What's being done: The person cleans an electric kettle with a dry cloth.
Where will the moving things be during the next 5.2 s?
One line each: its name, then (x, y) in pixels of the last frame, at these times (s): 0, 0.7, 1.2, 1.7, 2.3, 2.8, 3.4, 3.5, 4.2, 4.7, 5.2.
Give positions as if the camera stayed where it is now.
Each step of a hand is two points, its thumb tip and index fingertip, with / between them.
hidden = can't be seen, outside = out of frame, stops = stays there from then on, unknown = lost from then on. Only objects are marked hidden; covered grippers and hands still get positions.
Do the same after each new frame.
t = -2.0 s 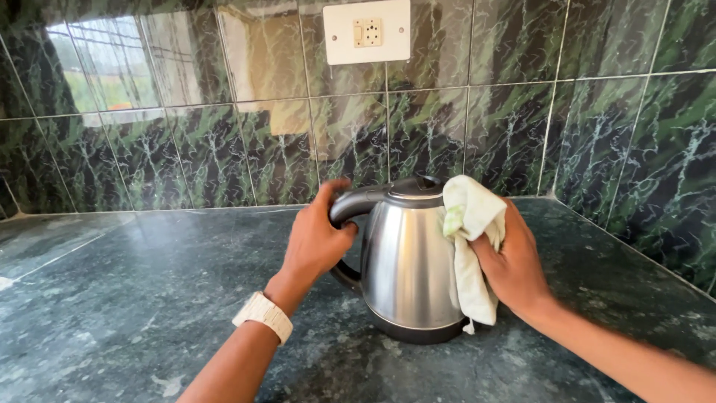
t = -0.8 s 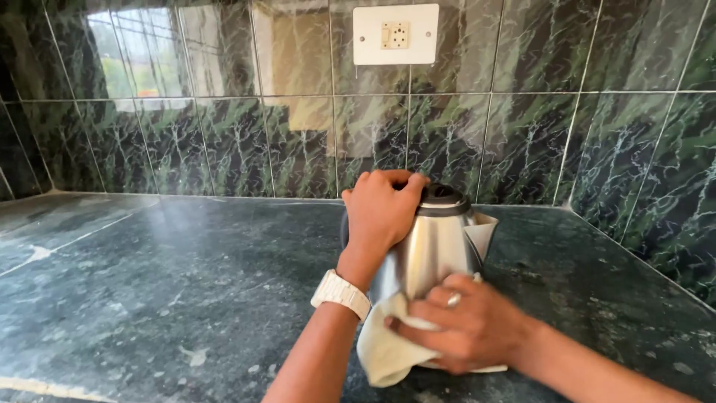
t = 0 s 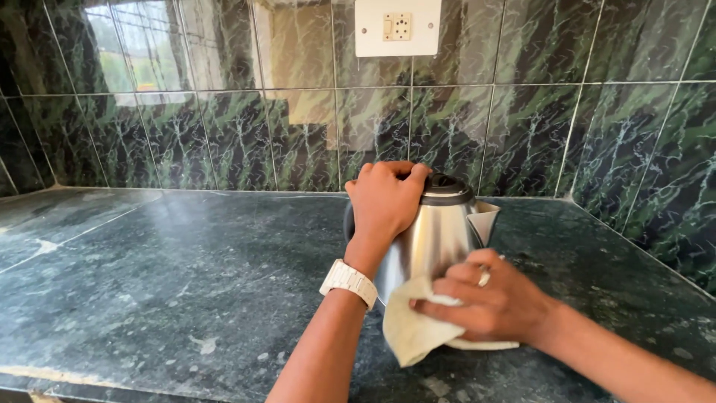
stainless steel electric kettle: (427, 255) (440, 275) (436, 270) (435, 260) (428, 247) (427, 252) (430, 241) (433, 241) (430, 256) (411, 256) (428, 263)
off-white cloth: (420, 322) (510, 237) (497, 246) (502, 252) (457, 273) (490, 302) (493, 329) (497, 312) (507, 302) (454, 287) (497, 275)
left hand: (422, 167)/(420, 172) (427, 172)/(455, 180) (431, 170)/(452, 175) (422, 172)/(432, 175) (416, 166)/(430, 167) (420, 169)/(416, 177) (449, 172)/(433, 167) (447, 171)/(436, 168) (414, 177)/(434, 177) (408, 177)/(434, 174) (435, 173)/(441, 182)
right hand: (439, 326)/(415, 309) (514, 222)/(508, 190) (488, 248)/(497, 199) (495, 235)/(525, 262) (477, 281)/(465, 245) (486, 287)/(472, 248) (484, 294)/(469, 280) (495, 280)/(479, 264) (512, 272)/(500, 266) (451, 305)/(457, 255) (506, 263)/(503, 220)

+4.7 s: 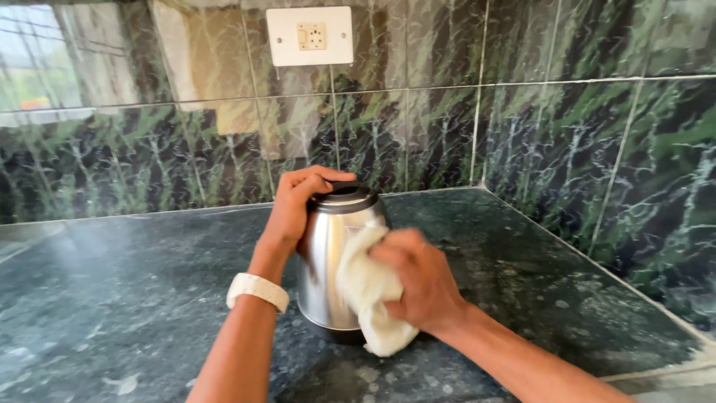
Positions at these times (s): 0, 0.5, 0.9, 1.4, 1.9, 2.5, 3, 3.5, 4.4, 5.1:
stainless steel electric kettle: (333, 262) (348, 267) (346, 267) (343, 268) (352, 266) (358, 262) (359, 245) (358, 243) (363, 248) (361, 252)
off-white cloth: (369, 287) (408, 269) (398, 266) (394, 286) (408, 279) (422, 252) (371, 308) (381, 304) (372, 319) (362, 320)
left hand: (323, 187)/(348, 181) (345, 181)/(354, 189) (339, 182)/(347, 177) (353, 176)/(338, 182) (341, 181)/(349, 174) (347, 190)/(368, 182) (343, 192)/(366, 186) (346, 190)/(369, 183) (349, 189)/(371, 186) (345, 188)/(366, 179)
right hand: (369, 304)/(368, 257) (414, 258)/(409, 219) (399, 276)/(381, 222) (383, 261)/(387, 216) (403, 243)/(408, 213) (420, 226)/(433, 203) (369, 326)/(348, 292) (383, 319)/(380, 272) (372, 329)/(354, 289) (366, 328)/(341, 296)

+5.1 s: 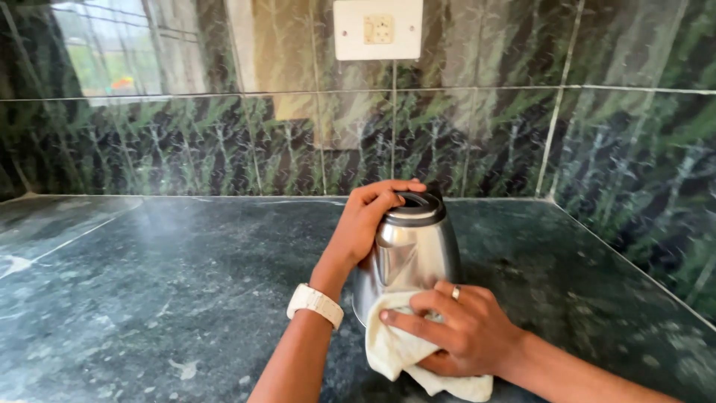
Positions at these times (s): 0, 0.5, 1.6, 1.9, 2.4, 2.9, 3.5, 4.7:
stainless steel electric kettle: (407, 266) (367, 262) (356, 268) (350, 268) (386, 254) (392, 256) (390, 250) (379, 245)
off-white cloth: (405, 341) (409, 260) (402, 243) (402, 241) (426, 245) (422, 234) (429, 237) (427, 245)
left hand: (396, 199)/(419, 191) (363, 189)/(385, 184) (364, 184)/(380, 181) (365, 183)/(377, 179) (368, 183)/(376, 180) (400, 210)/(390, 182) (386, 211)/(372, 176) (369, 199)/(363, 182)
right hand: (408, 349)/(386, 314) (405, 255)/(387, 236) (394, 268)/(379, 250) (400, 291)/(376, 286) (414, 238)/(417, 192) (420, 257)/(402, 237) (423, 246)/(404, 225) (417, 271)/(403, 240)

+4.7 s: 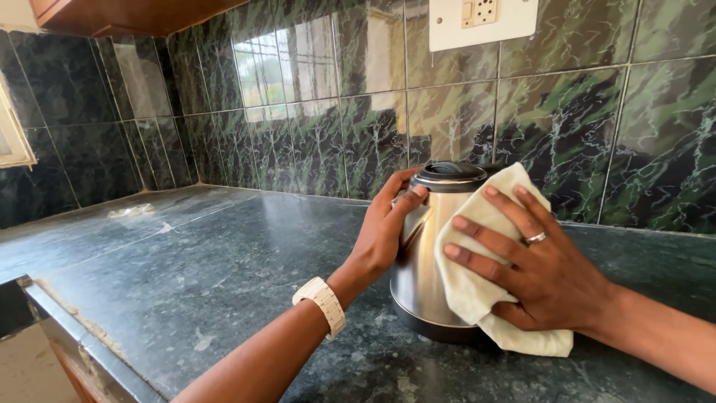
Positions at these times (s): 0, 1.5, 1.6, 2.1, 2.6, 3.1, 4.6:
stainless steel electric kettle: (432, 255) (448, 254) (454, 257) (433, 261) (438, 254) (427, 262) (439, 258)
off-white cloth: (494, 263) (506, 248) (515, 246) (506, 276) (484, 328) (492, 305) (523, 301)
left hand: (418, 190)/(425, 173) (404, 177)/(429, 176) (404, 176)/(423, 181) (382, 177)/(410, 181) (391, 173)/(415, 207) (398, 172)/(399, 217) (393, 175)/(405, 219)
right hand: (478, 301)/(451, 248) (479, 253)/(475, 203) (493, 232)/(486, 180) (498, 281)/(475, 229) (489, 344)/(444, 328) (479, 276)/(460, 232) (499, 256)/(529, 248)

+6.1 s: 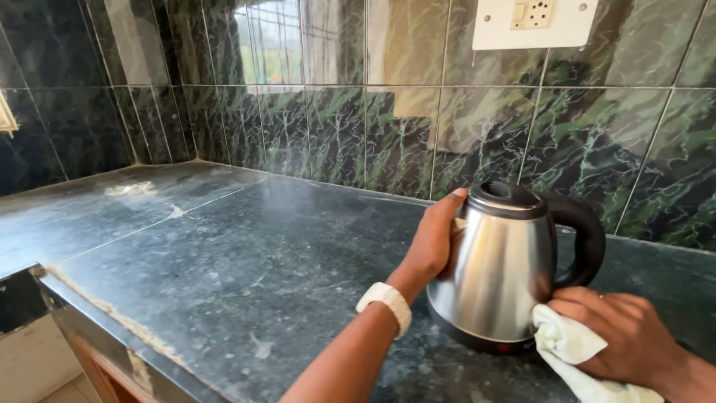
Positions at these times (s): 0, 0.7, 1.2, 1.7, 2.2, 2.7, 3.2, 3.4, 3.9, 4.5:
stainless steel electric kettle: (499, 266) (495, 271) (499, 269) (486, 233) (496, 253) (470, 260) (464, 264) (448, 254) (457, 262) (470, 262)
off-white cloth: (575, 353) (598, 373) (605, 347) (581, 339) (567, 314) (559, 270) (538, 259) (531, 275) (541, 270) (542, 269)
left hand: (457, 192)/(478, 208) (450, 194)/(468, 192) (466, 211)/(472, 195) (450, 175)/(464, 169) (447, 188)/(460, 187) (437, 197)/(449, 213) (427, 201)/(440, 214) (428, 199)/(443, 215) (428, 200)/(443, 213) (446, 201)/(456, 218)
right hand: (558, 348)/(554, 303) (568, 356)/(562, 303) (600, 331)/(599, 277) (588, 344)/(587, 298) (556, 298)/(544, 276) (542, 272)/(524, 245) (521, 252)/(499, 224) (513, 282)/(496, 265) (521, 281)/(504, 242) (525, 284)/(517, 235)

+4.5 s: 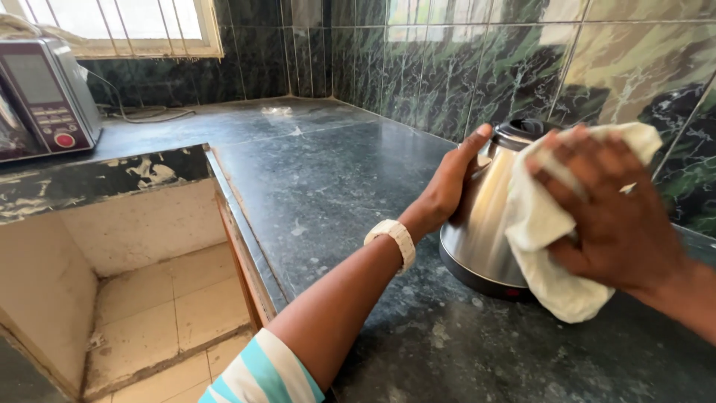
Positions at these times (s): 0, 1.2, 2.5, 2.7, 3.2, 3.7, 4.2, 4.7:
stainless steel electric kettle: (494, 210) (494, 212) (479, 195) (490, 194) (483, 193) (469, 226) (482, 219) (482, 203)
off-white cloth: (554, 224) (562, 219) (522, 262) (509, 266) (519, 254) (545, 232) (541, 192) (540, 155)
left hand: (478, 129)/(501, 162) (481, 130)/(497, 162) (453, 136)/(477, 159) (451, 129)/(476, 154) (457, 129)/(482, 161) (460, 166)/(488, 180) (457, 156)/(492, 176) (481, 127)/(503, 152)
right hand: (531, 240)/(528, 172) (539, 233)/(525, 170) (506, 272)/(470, 237) (499, 288)/(453, 272) (506, 264)/(460, 249) (518, 241)/(497, 178) (532, 191)/(512, 121) (535, 119)/(543, 74)

